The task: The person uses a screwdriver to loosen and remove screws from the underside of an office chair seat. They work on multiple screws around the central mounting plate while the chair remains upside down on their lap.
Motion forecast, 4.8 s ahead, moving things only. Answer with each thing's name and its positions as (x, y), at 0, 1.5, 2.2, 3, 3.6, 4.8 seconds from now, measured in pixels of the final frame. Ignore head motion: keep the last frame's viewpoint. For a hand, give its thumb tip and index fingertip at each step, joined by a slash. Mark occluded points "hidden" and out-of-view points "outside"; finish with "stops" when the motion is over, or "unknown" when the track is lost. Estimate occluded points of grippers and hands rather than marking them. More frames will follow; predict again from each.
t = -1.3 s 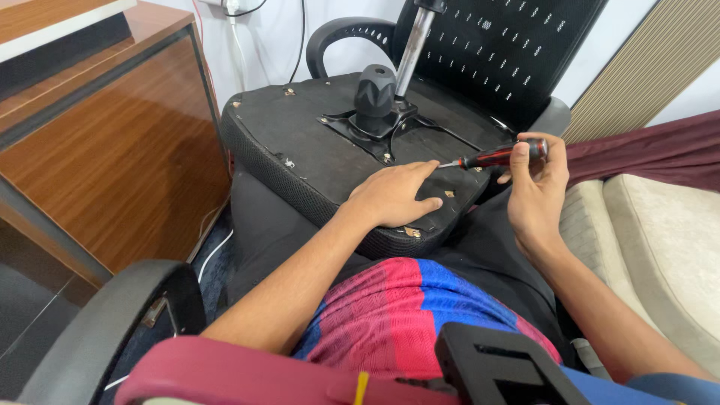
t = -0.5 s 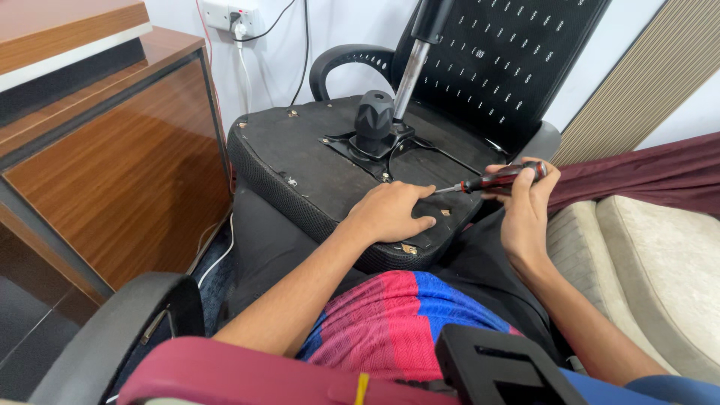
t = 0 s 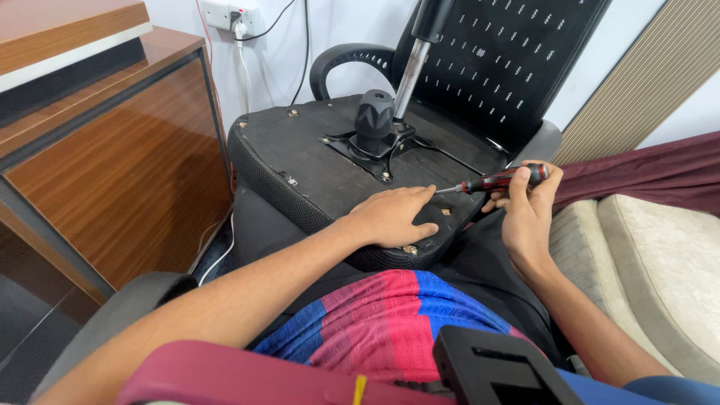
right hand: (523, 168)/(525, 166) (505, 171)/(533, 148) (510, 166)/(539, 151) (506, 166)/(520, 149) (509, 169)/(518, 157) (511, 172)/(531, 147)

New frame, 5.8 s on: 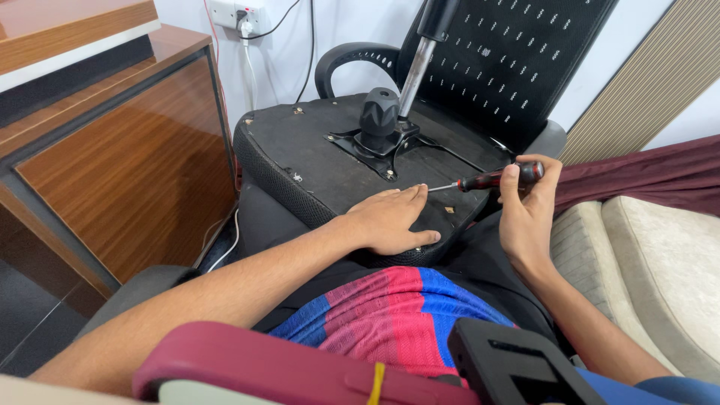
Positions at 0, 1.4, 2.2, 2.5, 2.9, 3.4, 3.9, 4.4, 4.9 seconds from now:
right hand: (509, 167)/(522, 160) (515, 164)/(523, 159) (519, 165)/(523, 162) (511, 169)/(537, 151) (520, 168)/(524, 157) (510, 169)/(538, 148) (511, 170)/(523, 163) (514, 171)/(526, 161) (515, 178)/(535, 152)

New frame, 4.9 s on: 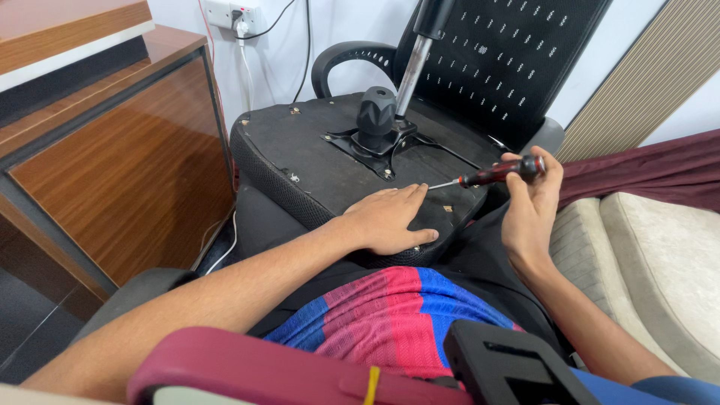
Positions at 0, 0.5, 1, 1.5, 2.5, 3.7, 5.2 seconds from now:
right hand: (513, 173)/(533, 147) (514, 164)/(531, 145) (512, 167)/(523, 160) (513, 164)/(524, 157) (513, 167)/(541, 144) (507, 165)/(519, 158) (508, 167)/(529, 148)

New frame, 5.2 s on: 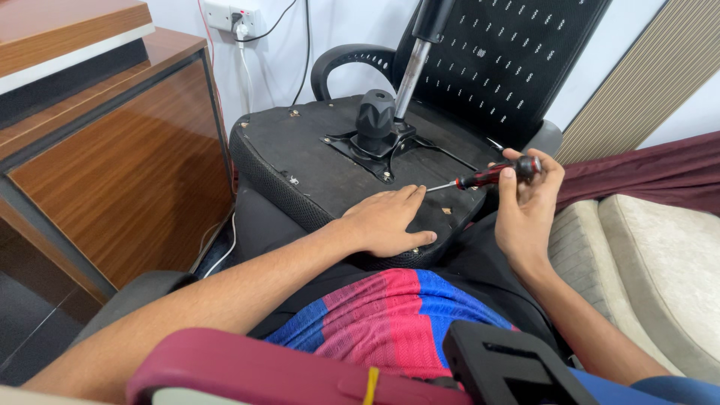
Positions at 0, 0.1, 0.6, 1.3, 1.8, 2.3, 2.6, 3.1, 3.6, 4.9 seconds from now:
right hand: (508, 171)/(529, 152) (511, 175)/(524, 155) (511, 170)/(533, 148) (513, 173)/(530, 151) (507, 171)/(528, 146) (501, 171)/(525, 154) (511, 178)/(535, 148) (510, 173)/(537, 148) (505, 169)/(514, 166) (507, 168)/(515, 162)

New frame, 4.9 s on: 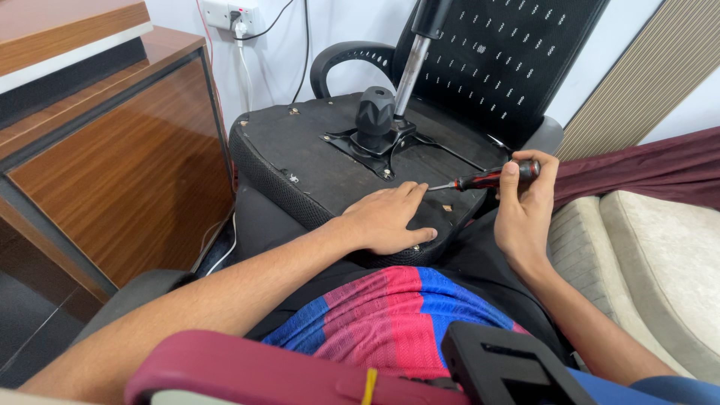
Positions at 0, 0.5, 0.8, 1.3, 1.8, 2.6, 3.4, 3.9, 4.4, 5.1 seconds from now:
right hand: (508, 164)/(516, 158) (513, 165)/(516, 154) (504, 168)/(527, 143) (503, 166)/(518, 149) (505, 167)/(518, 155) (504, 166)/(526, 143) stops

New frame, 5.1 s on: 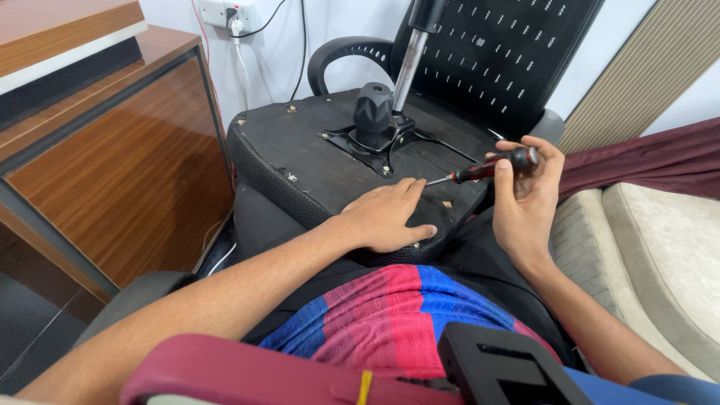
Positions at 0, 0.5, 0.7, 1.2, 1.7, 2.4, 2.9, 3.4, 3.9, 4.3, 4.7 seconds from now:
red and black screwdriver: (483, 170) (484, 172) (486, 172) (482, 173) (455, 175) (450, 171) (457, 162) (450, 158) (447, 159) (451, 157) (453, 160)
left hand: (431, 232)/(418, 178) (432, 231)/(418, 177) (431, 232)/(417, 179) (428, 232)/(414, 179) (402, 203)/(391, 165) (393, 202)/(400, 164) (399, 205)/(404, 162) stops
right hand: (503, 162)/(523, 139) (506, 158)/(525, 141) (512, 168)/(525, 142) (503, 162)/(515, 145) (474, 173)/(485, 156) (463, 173)/(473, 152) (478, 161)/(494, 133) (465, 145)/(481, 131) (460, 152)/(473, 134) (475, 151)/(486, 123) (471, 144)/(494, 129)

